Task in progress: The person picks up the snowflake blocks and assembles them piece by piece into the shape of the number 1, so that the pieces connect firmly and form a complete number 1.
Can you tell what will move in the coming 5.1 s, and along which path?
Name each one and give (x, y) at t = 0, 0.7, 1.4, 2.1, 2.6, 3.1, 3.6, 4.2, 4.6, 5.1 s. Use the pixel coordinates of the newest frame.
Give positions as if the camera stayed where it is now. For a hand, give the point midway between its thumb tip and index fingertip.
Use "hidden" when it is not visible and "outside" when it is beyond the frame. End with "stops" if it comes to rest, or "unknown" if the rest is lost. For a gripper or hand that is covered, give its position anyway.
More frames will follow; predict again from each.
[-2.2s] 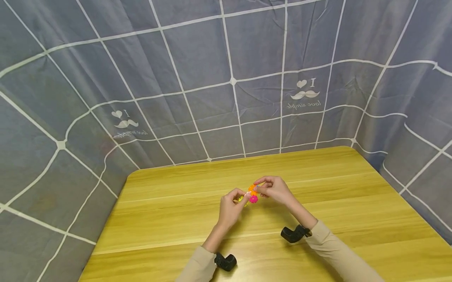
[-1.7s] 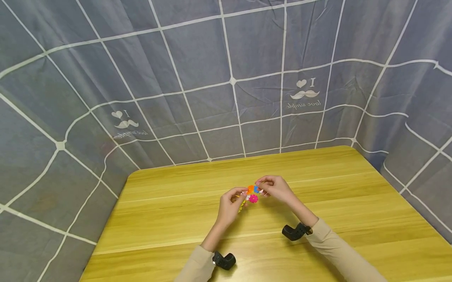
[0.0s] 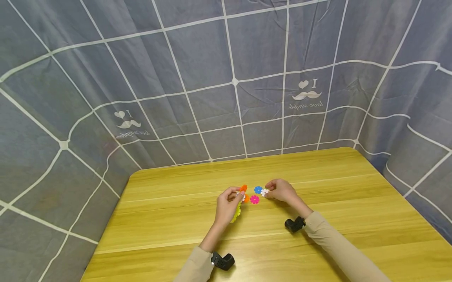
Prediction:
chain of snowflake blocks: (241, 201) (241, 201) (243, 193) (243, 193) (245, 192) (246, 193) (247, 193) stops
white snowflake block: (265, 192) (265, 192) (266, 191) (263, 186) (258, 185) (253, 184) (253, 186) stops
left hand: (242, 192) (240, 192) (242, 193) (243, 193) (245, 193) (246, 194) (247, 194) (249, 195) stops
right hand: (263, 193) (264, 193) (266, 189) (262, 184) (257, 183) (253, 182) (252, 184) (253, 184) stops

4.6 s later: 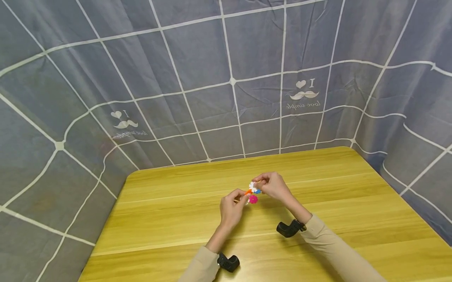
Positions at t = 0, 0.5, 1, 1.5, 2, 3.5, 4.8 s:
chain of snowflake blocks: (248, 193) (248, 195) (248, 195) (246, 192) (244, 196) (231, 193) (231, 194)
white snowflake block: (253, 186) (253, 188) (254, 189) (251, 187) (250, 188) (237, 187) (240, 190)
left hand: (247, 195) (248, 196) (248, 198) (247, 193) (245, 192) (236, 190) (238, 192)

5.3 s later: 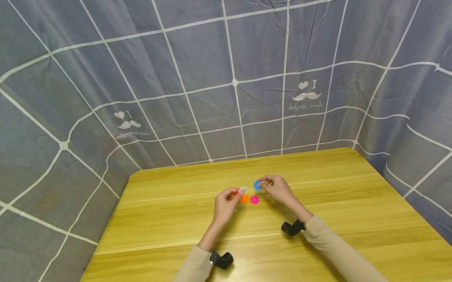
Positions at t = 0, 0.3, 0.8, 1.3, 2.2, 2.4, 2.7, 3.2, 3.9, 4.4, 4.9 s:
blue snowflake block: (258, 185) (255, 184) (253, 185) (252, 186) (252, 186) (253, 187) (253, 187) (250, 186) (247, 186) (243, 183) (240, 184)
right hand: (257, 184) (255, 182) (251, 184) (250, 184) (251, 185) (252, 185) (251, 187) (249, 185) (248, 182) (253, 185) (253, 195)

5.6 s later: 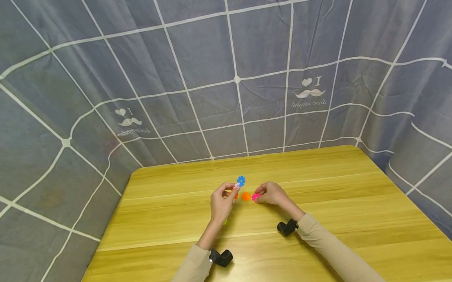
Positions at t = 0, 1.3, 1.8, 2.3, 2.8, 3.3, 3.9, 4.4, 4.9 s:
chain of snowflake blocks: (234, 194) (236, 196) (239, 197) (241, 199) (242, 199) (243, 200) (242, 199) (240, 205) (236, 197)
white snowflake block: (237, 186) (238, 189) (241, 191) (243, 192) (244, 192) (244, 193) (244, 192) (243, 194) (237, 194)
blue snowflake block: (241, 181) (242, 185) (245, 187) (248, 188) (249, 189) (250, 190) (249, 188) (249, 191) (243, 191)
pink snowflake block: (256, 197) (261, 188) (258, 180) (255, 181) (253, 182) (254, 182) (252, 182) (253, 183) (249, 185)
left hand: (236, 187) (238, 191) (241, 193) (243, 194) (244, 195) (245, 194) (243, 191) (248, 194) (243, 192)
right hand: (254, 199) (259, 186) (256, 178) (253, 178) stops

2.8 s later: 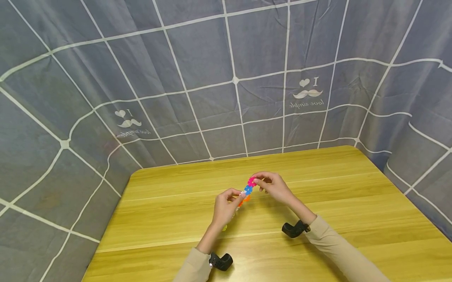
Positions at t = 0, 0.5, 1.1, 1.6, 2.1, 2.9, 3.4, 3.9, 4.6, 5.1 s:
chain of snowflake blocks: (242, 200) (242, 200) (241, 199) (239, 205) (235, 197) (230, 194) stops
white snowflake block: (243, 193) (243, 193) (243, 192) (242, 195) (236, 194) (232, 192) stops
blue snowflake block: (248, 190) (249, 190) (248, 189) (248, 191) (242, 191) (238, 188) stops
pink snowflake block: (252, 182) (253, 182) (251, 182) (251, 183) (248, 184) (244, 182) stops
orange snowflake block: (246, 198) (246, 198) (246, 198) (246, 198) (246, 198) (246, 198) (245, 197) (246, 197) (249, 194) (252, 185)
right hand: (250, 180) (251, 181) (250, 181) (250, 182) (249, 180) (245, 192) (243, 196) (244, 198) (248, 192) (251, 183)

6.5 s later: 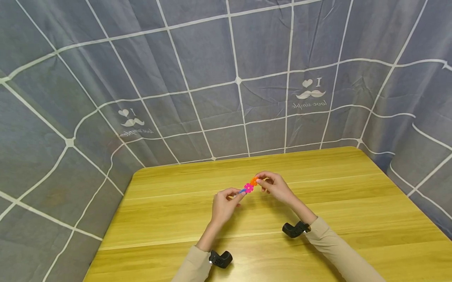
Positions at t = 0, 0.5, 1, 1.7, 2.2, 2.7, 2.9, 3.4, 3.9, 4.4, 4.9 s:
chain of snowflake blocks: (235, 196) (238, 196) (238, 196) (238, 196) (240, 195) (246, 203) (247, 203) (252, 205) (253, 203) (256, 197) (257, 194)
white snowflake block: hidden hidden hidden hidden hidden (250, 194) (251, 194) (253, 196) (254, 195) (256, 187) (256, 185)
blue snowflake block: (242, 191) (244, 192) (243, 190) (243, 190) (244, 188) (251, 186) (253, 187) (255, 188) (255, 188) (256, 180) (255, 180)
pink snowflake block: (249, 188) (250, 189) (250, 187) (250, 188) (250, 185) (255, 180) (256, 180) (257, 181) (258, 180) (257, 174) (256, 174)
orange snowflake block: (254, 181) (255, 182) (255, 181) (255, 182) (253, 179) (258, 173) (258, 173) (259, 173) (259, 172) (257, 168) (256, 168)
left hand: (243, 194) (245, 195) (244, 193) (243, 193) (245, 191) (249, 190) (249, 190) (250, 196) (250, 198) (252, 191) (253, 189)
right hand: (254, 180) (255, 181) (254, 181) (254, 181) (253, 178) (256, 171) (258, 171) (257, 171) (258, 169) (257, 164) (255, 165)

